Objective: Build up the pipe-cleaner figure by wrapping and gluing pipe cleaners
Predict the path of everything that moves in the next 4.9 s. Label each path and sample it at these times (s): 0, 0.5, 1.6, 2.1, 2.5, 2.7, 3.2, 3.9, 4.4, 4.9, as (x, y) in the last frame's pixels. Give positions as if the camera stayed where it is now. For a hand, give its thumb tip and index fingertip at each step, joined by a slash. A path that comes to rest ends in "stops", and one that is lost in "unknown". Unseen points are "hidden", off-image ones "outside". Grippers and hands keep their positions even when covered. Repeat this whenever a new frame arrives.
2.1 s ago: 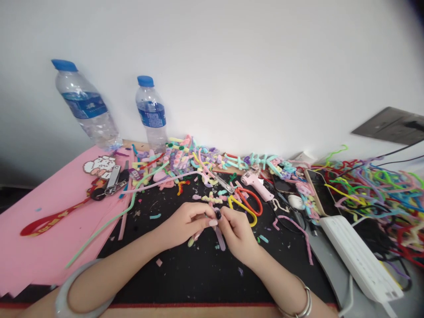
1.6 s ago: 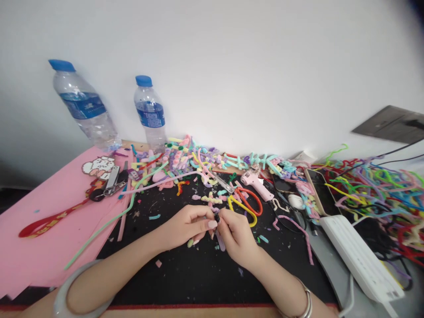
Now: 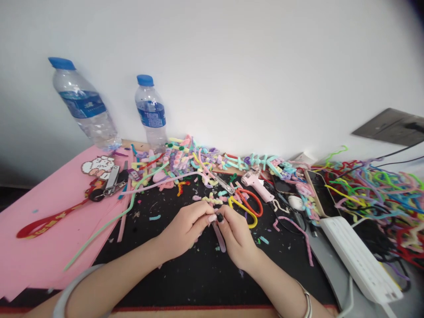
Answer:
left hand: (213, 214)/(209, 228) (210, 212)/(209, 223) (218, 218)/(211, 232) (217, 215)/(209, 231) (216, 211)/(210, 225) (217, 212)/(209, 227) (215, 214)/(210, 229) (212, 205)/(203, 220) (213, 206)/(206, 221) (203, 195)/(194, 210)
right hand: (220, 218)/(217, 227) (220, 219)/(214, 225) (221, 218)/(218, 233) (218, 219)/(217, 227) (221, 212)/(220, 224) (219, 214)/(217, 225) (218, 215)/(214, 225) (222, 214)/(214, 211) (222, 214)/(216, 218) (225, 217)/(223, 226)

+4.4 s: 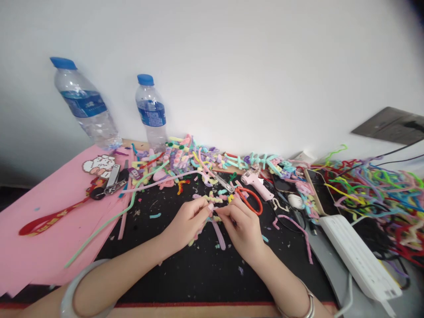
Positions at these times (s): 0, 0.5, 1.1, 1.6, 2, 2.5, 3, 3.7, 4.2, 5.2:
left hand: (213, 204)/(206, 219) (203, 193)/(194, 207) (206, 201)/(196, 212) (206, 202)/(196, 212) (206, 202)/(196, 213) (206, 203)/(196, 213) (206, 202)/(196, 213) (196, 189)/(199, 187) (195, 177)/(195, 182) (211, 199)/(211, 209)
right hand: (222, 211)/(216, 216) (224, 214)/(223, 223) (221, 219)/(219, 226) (219, 220)/(217, 225) (218, 220)/(216, 225) (218, 220)/(216, 225) (218, 221)/(215, 226) (215, 220)/(214, 225) (220, 213)/(222, 227) (225, 207)/(218, 207)

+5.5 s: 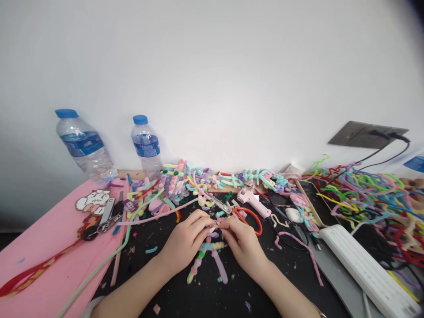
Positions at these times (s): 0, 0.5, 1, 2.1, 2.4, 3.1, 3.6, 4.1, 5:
short pastel pipe cleaner piece: (215, 226) (215, 227) (214, 230) (216, 234) (215, 235) (215, 231) stops
left hand: (208, 226)/(216, 228) (208, 229)/(211, 238) (211, 224)/(212, 237) (213, 229)/(207, 243) (213, 231)/(207, 246) (212, 228)/(207, 244) stops
right hand: (223, 229)/(218, 233) (222, 231)/(219, 236) (221, 234)/(218, 243) (218, 238)/(219, 250) (214, 235)/(221, 247) (216, 232)/(221, 242) (217, 232)/(217, 238) (218, 232)/(218, 238) (218, 233)/(218, 242)

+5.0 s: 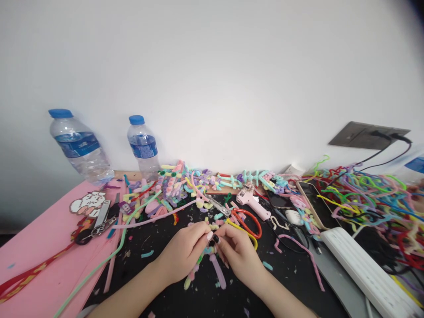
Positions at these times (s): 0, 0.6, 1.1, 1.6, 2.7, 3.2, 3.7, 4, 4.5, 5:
left hand: (209, 232)/(206, 245) (211, 235)/(211, 245) (217, 235)/(212, 247) (221, 236)/(214, 249) (219, 239)/(211, 253) (218, 236)/(218, 248) (219, 247)/(214, 257) (217, 246)/(209, 259) (217, 247)/(212, 258) (212, 236)/(211, 252)
right hand: (216, 236)/(216, 246) (217, 240)/(219, 249) (221, 235)/(221, 251) (218, 237)/(220, 253) (216, 241)/(224, 256) (224, 232)/(232, 251) (219, 235)/(230, 253) (218, 238)/(227, 253) (218, 235)/(226, 250) (222, 231)/(224, 251)

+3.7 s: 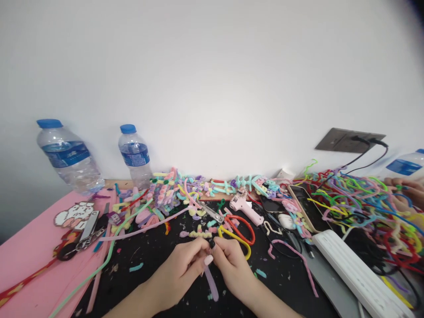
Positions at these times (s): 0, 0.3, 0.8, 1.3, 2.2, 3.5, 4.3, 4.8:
pink hot glue gun: (244, 207) (244, 207) (244, 207) (244, 207) (244, 207) (259, 191) (238, 246) (236, 247)
short pastel pipe cleaner piece: (210, 247) (209, 248) (209, 247) (209, 243) (208, 250) (185, 220) (196, 232) (197, 236)
left hand: (210, 255)/(205, 267) (208, 255)/(200, 269) (209, 256)/(204, 267) (203, 244)/(203, 262) (202, 250)/(197, 265) (185, 220)/(183, 236) (197, 231)/(192, 249) (199, 236)/(193, 251)
right hand: (210, 243)/(222, 262) (210, 246)/(219, 261) (210, 243)/(218, 258) (213, 239)/(216, 259) (204, 249)/(212, 270) (260, 200)/(255, 203) (241, 269)/(250, 267) (241, 269)/(241, 265)

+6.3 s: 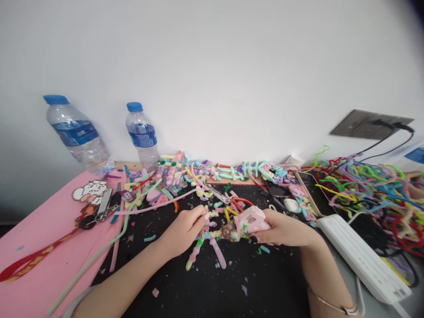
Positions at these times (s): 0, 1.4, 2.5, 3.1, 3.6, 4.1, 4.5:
pink hot glue gun: (249, 222) (249, 189) stops
short pastel pipe cleaner piece: (207, 215) (212, 217) (214, 223) (214, 225) (218, 241) (217, 244) (217, 245)
left hand: (208, 215)/(200, 227) (209, 216)/(205, 228) (209, 222)/(208, 231) (210, 223)/(208, 233) (210, 220)/(207, 232) stops
right hand: (253, 239)/(258, 239) (218, 222)/(213, 221) (218, 223)/(215, 226) (219, 224)/(217, 229) (222, 240)/(221, 251) (221, 244)/(220, 253) (221, 245)/(221, 254)

